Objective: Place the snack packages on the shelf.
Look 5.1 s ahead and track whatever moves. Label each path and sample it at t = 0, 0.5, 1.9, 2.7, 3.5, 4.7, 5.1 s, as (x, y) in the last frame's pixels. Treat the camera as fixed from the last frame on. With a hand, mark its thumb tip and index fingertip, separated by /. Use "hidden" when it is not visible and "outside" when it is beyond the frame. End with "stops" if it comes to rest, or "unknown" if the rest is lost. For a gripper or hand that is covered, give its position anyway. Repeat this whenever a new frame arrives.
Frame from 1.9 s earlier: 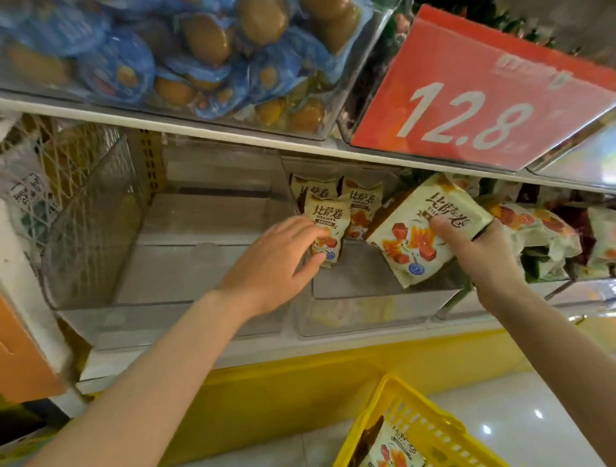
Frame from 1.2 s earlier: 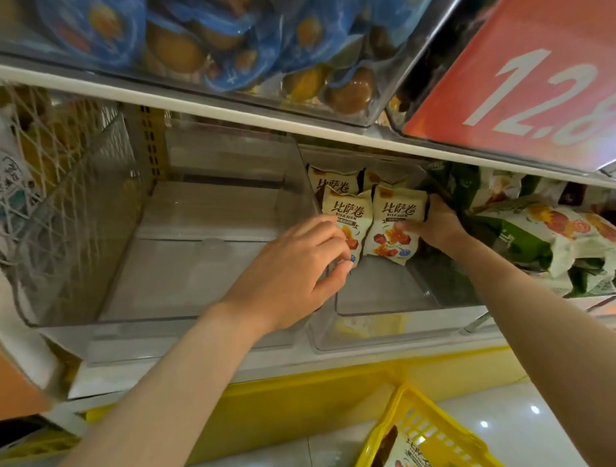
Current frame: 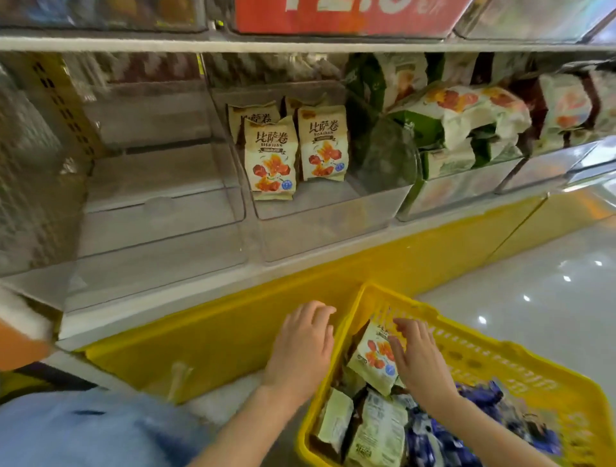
cream and brown pizza roll snack bag: (376, 356) (374, 354) (361, 280) (277, 170) stops
cream and brown pizza roll snack bag: (376, 431) (376, 431) (376, 431) (376, 431) (376, 431) (374, 432) (379, 408)
left hand: (333, 322)/(338, 302) (333, 365)/(328, 370) (355, 278)/(345, 230) (234, 216)/(230, 236) (234, 233)/(238, 223) (330, 359)/(335, 369) (347, 364)/(339, 349)
right hand: (389, 334)/(392, 322) (374, 353)/(380, 372) (368, 292)/(371, 252) (276, 171)/(284, 160) (327, 219)/(321, 205) (379, 407)/(395, 403) (396, 373)/(404, 378)

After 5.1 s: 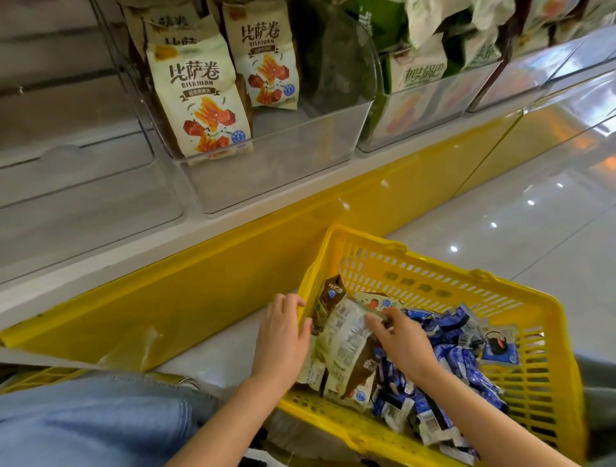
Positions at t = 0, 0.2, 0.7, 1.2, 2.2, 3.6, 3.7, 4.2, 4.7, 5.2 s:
cream and brown pizza roll snack bag: (348, 349) (352, 327) (296, 275) (288, 272) (307, 298) (254, 195) (253, 192) (253, 191) (255, 191) (242, 181)
cream and brown pizza roll snack bag: (330, 297) (330, 297) (330, 297) (338, 306) (375, 295) (286, 59) (292, 91) (287, 84) (277, 77) (271, 56)
left hand: (313, 312)/(305, 298) (374, 352)/(347, 294) (300, 287)/(283, 260) (293, 280)/(279, 258) (336, 314)/(305, 278) (260, 214)/(230, 177) (257, 213)/(227, 175) (256, 212)/(226, 169) (255, 211)/(225, 168) (245, 209)/(220, 149)
right hand: (365, 313)/(374, 316) (361, 288)/(366, 309) (355, 267)/(355, 260) (336, 313)/(345, 305) (389, 338)/(387, 281) (281, 60)/(311, 12) (288, 89)/(306, 37) (300, 99)/(270, 29) (288, 73)/(261, 4) (234, 186)/(225, 120)

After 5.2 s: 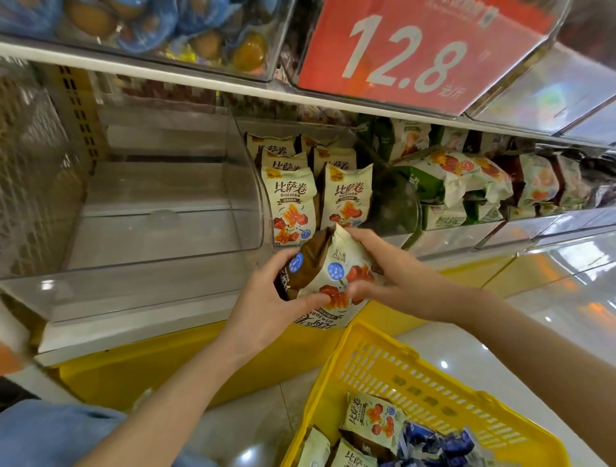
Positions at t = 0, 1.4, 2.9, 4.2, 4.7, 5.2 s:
cream and brown pizza roll snack bag: (327, 277) (351, 212) (386, 234) stops
cream and brown pizza roll snack bag: (353, 456) (353, 456) (353, 456) (378, 436) (363, 397) (364, 362)
left hand: (334, 301)/(321, 253) (337, 259)/(329, 242) (328, 364)/(321, 344) (331, 378)/(323, 361) (359, 401)/(350, 375) (357, 371)/(344, 351)
right hand: (337, 285)/(327, 234) (350, 220)/(347, 179) (392, 389)/(387, 377) (388, 421)/(388, 411) (384, 392)/(371, 389) (379, 426)/(382, 428)

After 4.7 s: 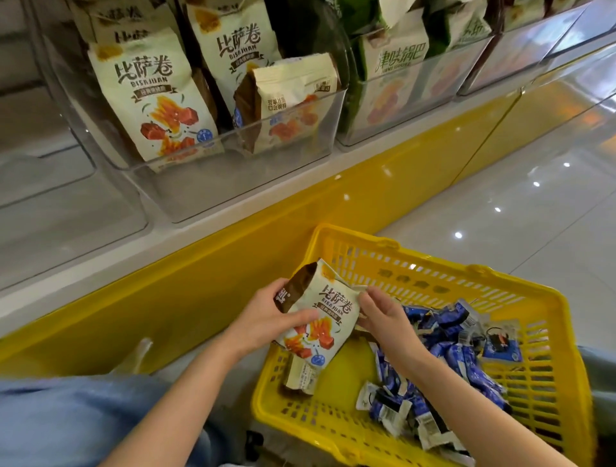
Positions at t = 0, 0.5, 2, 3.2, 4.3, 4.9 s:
cream and brown pizza roll snack bag: (319, 313) (313, 276) (250, 300) outside (17, 307) outside
cream and brown pizza roll snack bag: (369, 311) (369, 312) (361, 246) (118, 123) (214, 22) (229, 156)
left hand: (320, 315)/(311, 289) (313, 285)/(300, 266) (269, 274)/(255, 253) (115, 245)/(141, 208) (134, 249)/(142, 228) (120, 240)/(133, 218)
right hand: (356, 294)/(344, 294) (371, 318)/(377, 317) (399, 248)/(391, 226) (141, 171)/(144, 92) (248, 113)/outside (214, 138)/(239, 82)

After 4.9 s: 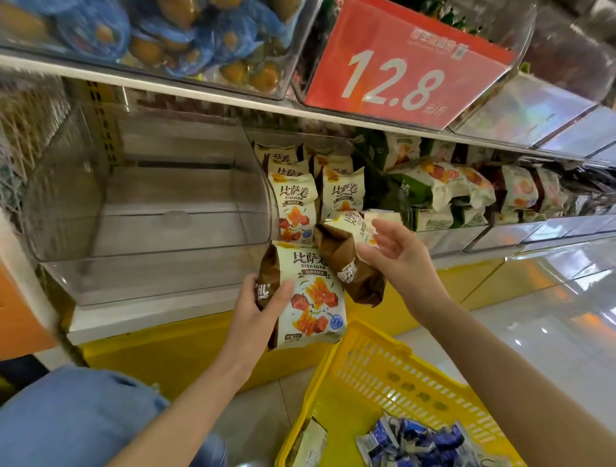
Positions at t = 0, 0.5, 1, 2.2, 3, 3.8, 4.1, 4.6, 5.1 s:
cream and brown pizza roll snack bag: (383, 218) hidden hidden (363, 228) (354, 207) (353, 199) stops
cream and brown pizza roll snack bag: (304, 295) (299, 288) (265, 268) (312, 264) (343, 256) (394, 194) (384, 201) (369, 213) (364, 225)
cream and brown pizza roll snack bag: (351, 255) (361, 243) (313, 198) (304, 223) stops
left hand: (293, 284)/(284, 274) (291, 285)/(280, 265) (255, 272)/(244, 250) (306, 271)/(294, 243) (337, 263)/(328, 233) (337, 237)/(333, 226) (329, 248)/(326, 238) (319, 255)/(325, 245) (323, 250)/(326, 243)
right hand: (352, 245)/(364, 220) (373, 231)/(352, 245) (300, 223)/(322, 184) (371, 236)/(364, 218) (369, 173)/(358, 193) (400, 180)/(402, 161) (387, 194)/(392, 170) (356, 223)/(354, 181) (362, 235)/(361, 203)

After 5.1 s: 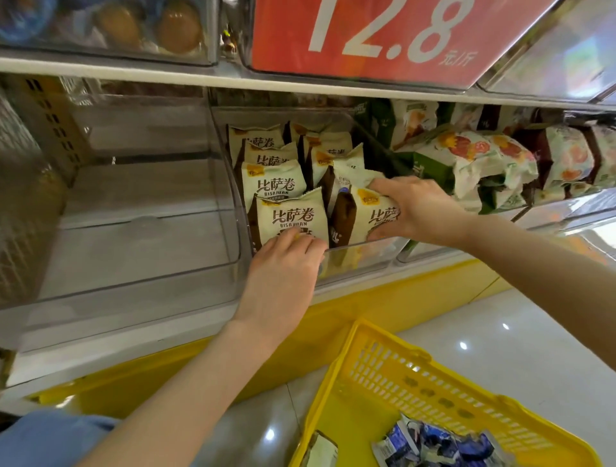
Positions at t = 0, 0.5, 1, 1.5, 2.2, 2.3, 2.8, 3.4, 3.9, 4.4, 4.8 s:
cream and brown pizza roll snack bag: (366, 223) (366, 234) (373, 242) stops
cream and brown pizza roll snack bag: (291, 221) (291, 221) (291, 221) (291, 221) (291, 221) (291, 221) (291, 221) (285, 177) (283, 173) (287, 170) (290, 182)
cream and brown pizza roll snack bag: (321, 452) (321, 452) (321, 452) (353, 433) (398, 395) (394, 366) (303, 222) (301, 209) (305, 193) (292, 214) (289, 233)
left hand: (314, 260)/(318, 250) (320, 271)/(336, 250) (324, 393)/(325, 399) (345, 410)/(339, 367) (395, 417)/(363, 337) (401, 393)/(362, 310) (231, 244)/(216, 199) (278, 195)/(291, 190) (268, 183)/(273, 193) (265, 153)/(268, 157) (269, 159)/(273, 162)
right hand: (364, 234)/(361, 193) (374, 227)/(371, 201) (333, 447)/(331, 419) (362, 414)/(362, 412) (404, 428)/(388, 327) (371, 402)/(372, 293) (333, 228)/(321, 175) (320, 224)/(324, 177) (317, 184)/(311, 149) (270, 222)/(274, 165) (287, 230)/(280, 186)

